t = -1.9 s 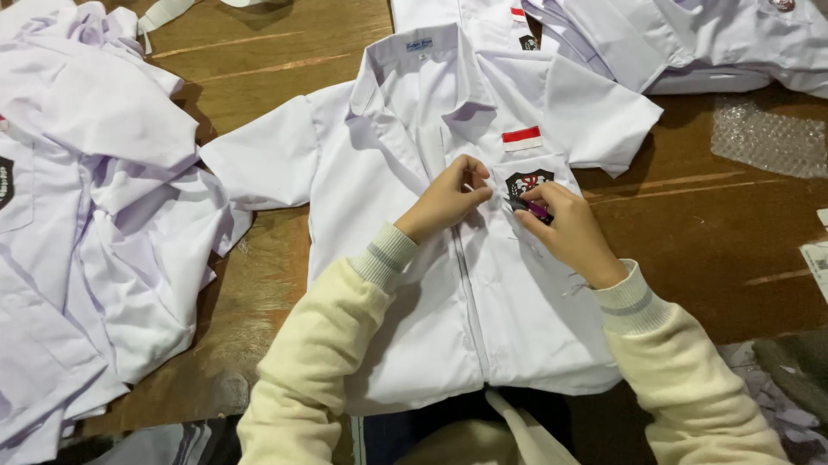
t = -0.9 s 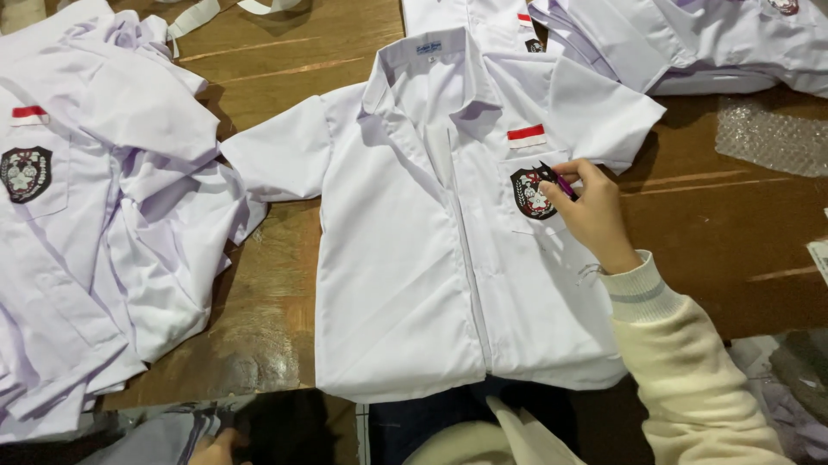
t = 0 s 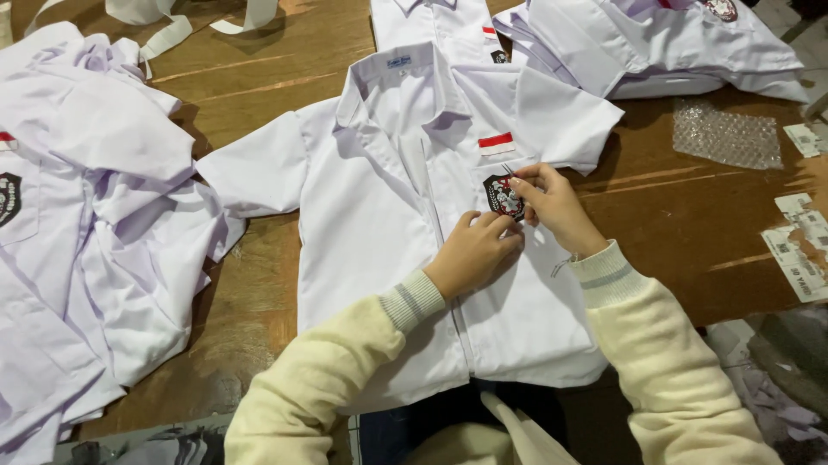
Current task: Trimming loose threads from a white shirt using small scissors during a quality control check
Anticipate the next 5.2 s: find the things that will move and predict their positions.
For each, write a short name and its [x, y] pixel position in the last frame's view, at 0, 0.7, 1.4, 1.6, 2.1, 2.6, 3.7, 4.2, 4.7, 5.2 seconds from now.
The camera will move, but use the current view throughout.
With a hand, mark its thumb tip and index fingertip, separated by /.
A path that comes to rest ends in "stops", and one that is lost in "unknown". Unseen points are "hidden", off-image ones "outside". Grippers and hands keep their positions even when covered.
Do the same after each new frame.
black and purple thread snips: [516, 180] [515, 179] [515, 178] [513, 180] [514, 177] [512, 179] [520, 190] [542, 182] [549, 177] [523, 184]
left hand: [516, 252]/[516, 242] [509, 253]/[504, 248] [508, 284]/[503, 252] [536, 284]/[522, 237] [523, 328]/[526, 306] [555, 385]/[560, 323] [581, 434]/[601, 409] [558, 418]/[594, 385] [478, 200]/[483, 195] [426, 127]/[422, 97]
right hand: [514, 179]/[516, 176] [510, 181]/[515, 176] [510, 178]/[515, 175] [510, 177]/[515, 174] [509, 180]/[515, 175] [507, 183]/[513, 178] [513, 181]/[516, 181] [529, 164]/[521, 168] [544, 157]/[534, 161] [514, 190]/[517, 179]

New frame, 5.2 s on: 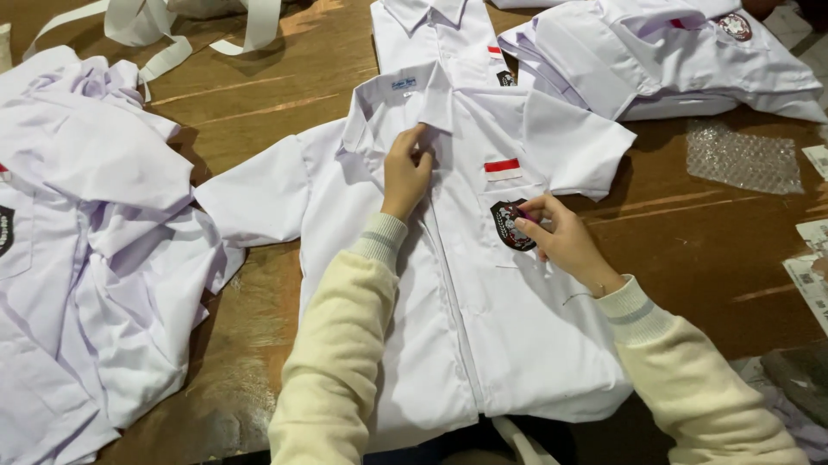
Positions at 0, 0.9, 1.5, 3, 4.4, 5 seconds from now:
black and purple thread snips: [528, 216] [526, 227] [656, 165] [588, 210] [470, 340] [511, 366]
left hand: [427, 154]/[423, 124] [417, 162]/[413, 146] [412, 162]/[408, 143] [523, 195]/[533, 187] [408, 228]/[409, 216] [454, 124]/[437, 121]
right hand: [518, 222]/[521, 210] [513, 231]/[521, 212] [614, 163]/[655, 157] [561, 234]/[583, 218] [468, 357]/[477, 333] [502, 380]/[513, 366]

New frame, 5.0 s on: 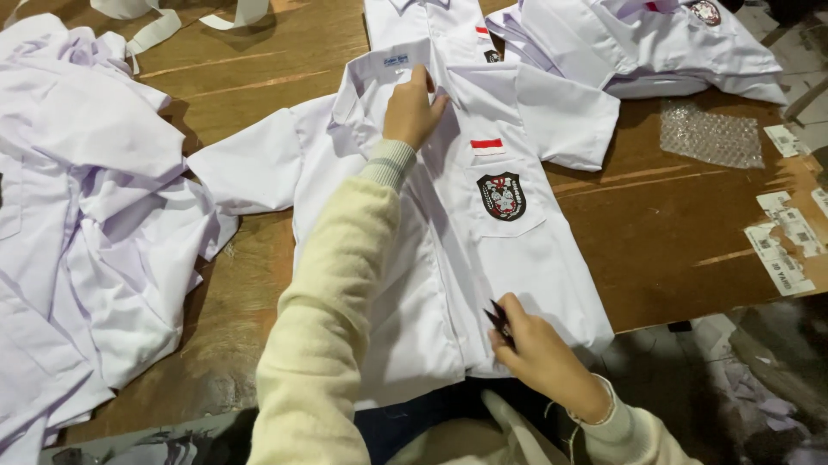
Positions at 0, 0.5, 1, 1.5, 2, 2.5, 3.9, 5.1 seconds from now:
black and purple thread snips: [501, 323] [532, 333] [564, 257] [508, 152] [504, 165] [498, 165] [501, 166] [515, 157]
left hand: [447, 95]/[431, 91] [489, 114]/[468, 94] [456, 140]/[456, 134] [478, 161]/[472, 157] [477, 156]/[471, 154] [478, 156]/[472, 155] [477, 155]/[470, 155] [263, 451]/[247, 455]
right hand: [492, 336]/[502, 323] [522, 342]/[535, 329] [545, 268]/[562, 242] [503, 160]/[505, 139] [501, 173]/[502, 156] [497, 172]/[497, 160] [498, 169]/[497, 161] [506, 161]/[510, 151]

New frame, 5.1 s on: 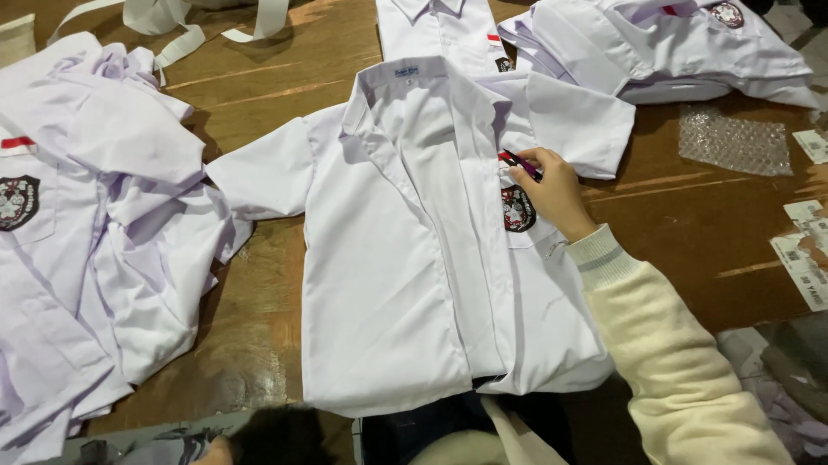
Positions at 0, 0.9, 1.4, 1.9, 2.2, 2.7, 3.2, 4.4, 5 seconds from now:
black and purple thread snips: [523, 165] [526, 167] [524, 166] [520, 170] [521, 170] [522, 173] [520, 173] [512, 175] [510, 177]
left hand: [272, 453]/[257, 457] [501, 192]/[484, 189] [490, 185]/[485, 186] [490, 182]/[484, 182] [498, 189]/[487, 187] [491, 185]/[483, 184] [492, 184]/[484, 186] [493, 176]/[487, 179] [493, 177]/[487, 179]
right hand: [514, 170]/[518, 159] [515, 170]/[520, 156] [513, 173]/[518, 158] [511, 179]/[515, 162] [514, 180]/[515, 162] [515, 182]/[516, 164] [515, 183]/[515, 165] [508, 183]/[506, 168] [508, 181]/[505, 171]

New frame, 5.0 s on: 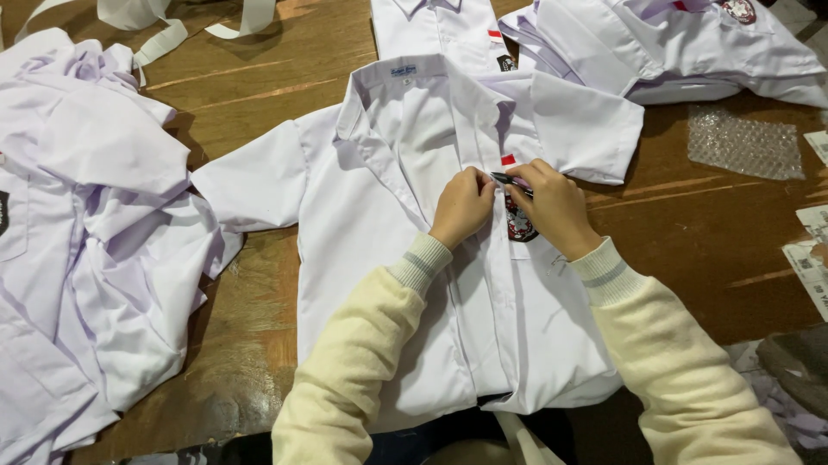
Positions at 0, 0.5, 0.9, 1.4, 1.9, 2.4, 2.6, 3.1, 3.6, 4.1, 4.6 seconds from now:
black and purple thread snips: [512, 183] [532, 168] [540, 208] [534, 216] [531, 219] [531, 218] [531, 216] [537, 208] [537, 210] [533, 206] [528, 205]
left hand: [495, 183]/[488, 185] [499, 184]/[493, 185] [504, 181]/[502, 181] [515, 181]/[512, 181] [515, 184]/[512, 182] [513, 183]/[510, 182] [514, 183]/[510, 183] [504, 177]/[500, 173] [301, 433]/[294, 430] outside outside
right hand: [510, 188]/[507, 177] [523, 178]/[525, 160] [532, 222]/[523, 204] [525, 234]/[518, 215] [522, 235]/[516, 218] [523, 232]/[516, 218] [522, 229]/[516, 216] [530, 222]/[522, 207] [530, 221]/[518, 210] [528, 217]/[517, 207] [528, 214]/[519, 203]

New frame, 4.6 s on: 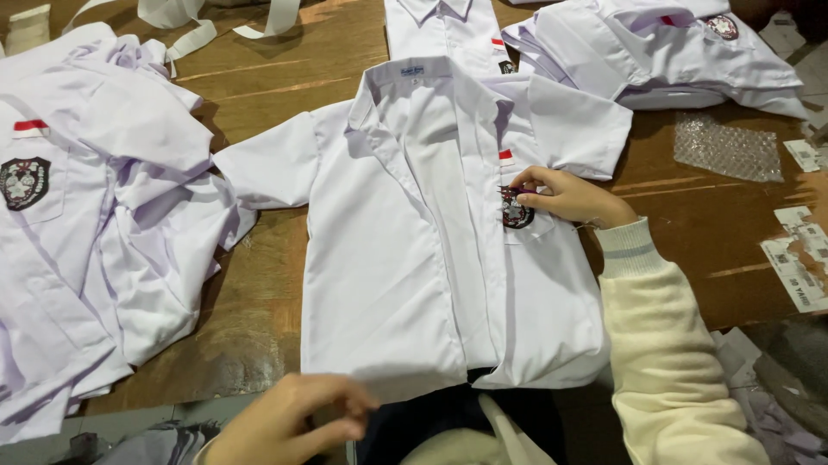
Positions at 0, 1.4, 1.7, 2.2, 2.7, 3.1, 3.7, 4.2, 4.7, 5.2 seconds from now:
black and purple thread snips: [520, 192] [527, 212] [524, 216] [520, 218] [518, 219] [518, 218] [530, 210] [539, 264] [523, 275] [522, 274]
left hand: [368, 422]/[372, 413] [490, 240]/[485, 234] [489, 236]/[484, 234] [490, 234]/[484, 234] [489, 236]/[484, 236] [489, 236]/[485, 237] [500, 238]/[497, 234] [500, 242]/[506, 228] [504, 243]/[512, 227] [506, 243]/[514, 227]
right hand: [519, 200]/[512, 191] [519, 221]/[515, 201] [518, 229]/[514, 209] [516, 229]/[511, 211] [516, 226]/[512, 211] [517, 226]/[513, 213] [520, 218]/[516, 200] [528, 272]/[524, 252] [517, 285]/[515, 266] [515, 283]/[511, 267]

